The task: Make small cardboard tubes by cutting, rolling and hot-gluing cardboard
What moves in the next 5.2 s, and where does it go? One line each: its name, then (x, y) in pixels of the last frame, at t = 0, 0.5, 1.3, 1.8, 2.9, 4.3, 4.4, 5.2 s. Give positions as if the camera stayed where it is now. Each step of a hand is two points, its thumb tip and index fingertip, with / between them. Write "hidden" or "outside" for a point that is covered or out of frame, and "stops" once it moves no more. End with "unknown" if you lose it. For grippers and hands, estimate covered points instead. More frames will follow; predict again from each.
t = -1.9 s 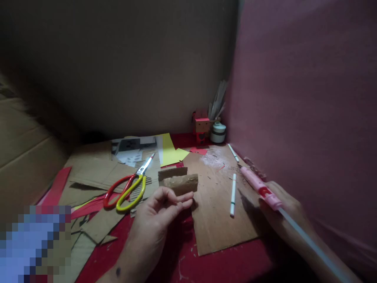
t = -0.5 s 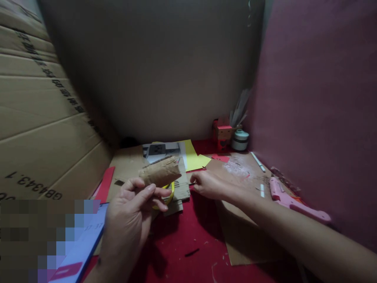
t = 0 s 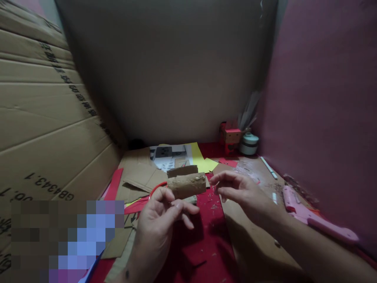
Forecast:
rolled cardboard tube: (186, 183) (211, 187) (212, 210) (213, 213) (214, 212) (207, 198) (208, 198) (212, 198)
left hand: (187, 202)/(173, 201) (183, 191)/(177, 186) (205, 208)/(213, 193) (203, 219)/(214, 200) (198, 219)/(214, 202) (199, 199)/(201, 207) (201, 199)/(200, 209) (210, 208)/(210, 212)
right hand: (218, 191)/(210, 184) (222, 192)/(215, 187) (221, 208)/(218, 205) (222, 210)/(223, 207) (226, 209)/(223, 209) (220, 198)/(211, 206) (217, 200)/(209, 201) (215, 209)/(206, 200)

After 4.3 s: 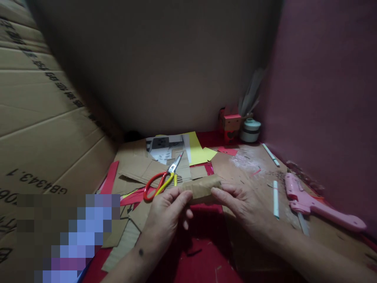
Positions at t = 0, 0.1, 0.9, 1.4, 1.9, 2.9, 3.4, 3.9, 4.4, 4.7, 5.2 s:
rolled cardboard tube: (200, 189) (202, 189) (205, 190) (208, 189) (200, 185) (201, 193) (201, 192) (199, 186) (203, 190) (200, 186) (206, 181)
left hand: (193, 191)/(195, 198) (194, 191)/(194, 200) (204, 200)/(204, 204) (206, 200)/(209, 199) (201, 195)/(202, 194) (209, 208)/(209, 217) (210, 205)/(211, 211) (194, 185)/(198, 188) (207, 199)/(211, 198) (205, 194)/(209, 188) (198, 188)/(198, 185)
right hand: (214, 189)/(205, 198) (211, 192)/(203, 193) (207, 203)/(197, 192) (210, 201)/(208, 208) (220, 186)/(220, 185) (210, 208)/(201, 188) (212, 210)/(201, 187) (214, 194)/(218, 191) (213, 202)/(206, 200) (213, 194)/(209, 203) (217, 186)/(210, 187)

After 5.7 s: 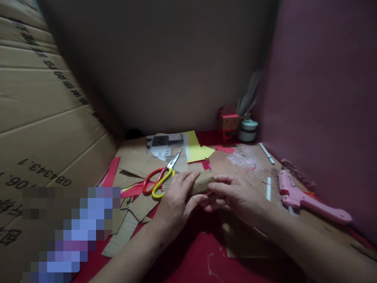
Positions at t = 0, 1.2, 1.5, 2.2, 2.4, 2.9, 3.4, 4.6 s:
rolled cardboard tube: (200, 183) (207, 185) (206, 187) (207, 188) (206, 190) (207, 195) (205, 208) (215, 201)
left hand: (203, 194)/(203, 173) (201, 190)/(203, 176) (200, 192)/(204, 178) (201, 192)/(201, 178) (201, 194)/(201, 183) (190, 196)/(204, 181) (197, 202)/(206, 195) (198, 199)/(199, 191)
right hand: (207, 187)/(200, 186) (206, 199)/(197, 195) (205, 201)/(193, 197) (201, 198)/(188, 182) (204, 199)/(192, 185) (212, 193)/(199, 188) (208, 191)/(207, 170) (210, 180)/(206, 193)

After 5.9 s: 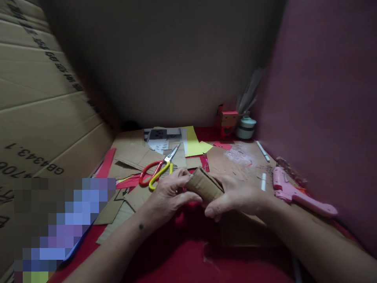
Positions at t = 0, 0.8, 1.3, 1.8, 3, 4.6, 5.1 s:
rolled cardboard tube: (206, 187) (206, 188) (198, 181) (193, 168) (195, 170) (197, 171) (198, 175)
left hand: (201, 196)/(202, 196) (199, 199)/(204, 198) (198, 187)/(195, 194) (192, 173)/(197, 187) (199, 175)/(208, 173) (195, 175)/(201, 180) (193, 176)/(200, 184)
right hand: (206, 216)/(197, 192) (209, 206)/(198, 195) (211, 167)/(203, 174) (206, 178)/(209, 184) (206, 173)/(207, 177) unknown

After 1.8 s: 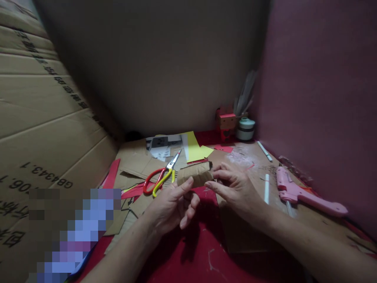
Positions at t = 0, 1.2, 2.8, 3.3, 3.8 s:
rolled cardboard tube: (194, 175) (196, 176) (197, 178) (199, 181) (200, 174)
left hand: (193, 180)/(199, 193) (200, 181)/(208, 178) (195, 182)/(202, 186) (193, 183)/(201, 190) (200, 187)/(203, 187)

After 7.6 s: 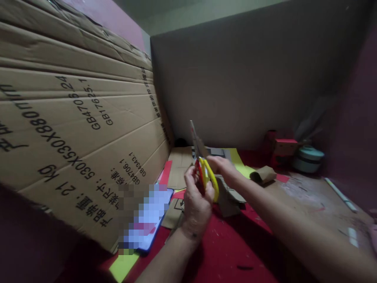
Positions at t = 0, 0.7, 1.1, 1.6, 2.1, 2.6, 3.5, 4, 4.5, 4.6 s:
red and yellow scissors: (202, 165) (205, 187) stops
rectangular corrugated cardboard piece: hidden (262, 187) (257, 192) (272, 206) (277, 197) (274, 194) (283, 188) (279, 183) (276, 178) (275, 178)
left hand: (208, 182)/(197, 166) (252, 184)/(246, 179) (250, 189)/(251, 183) (268, 206)/(264, 192) (281, 213)/(280, 204) (285, 216)/(285, 210) (276, 204)/(275, 204) (278, 208)/(279, 208) (274, 210)/(274, 215) (271, 208)/(272, 213)

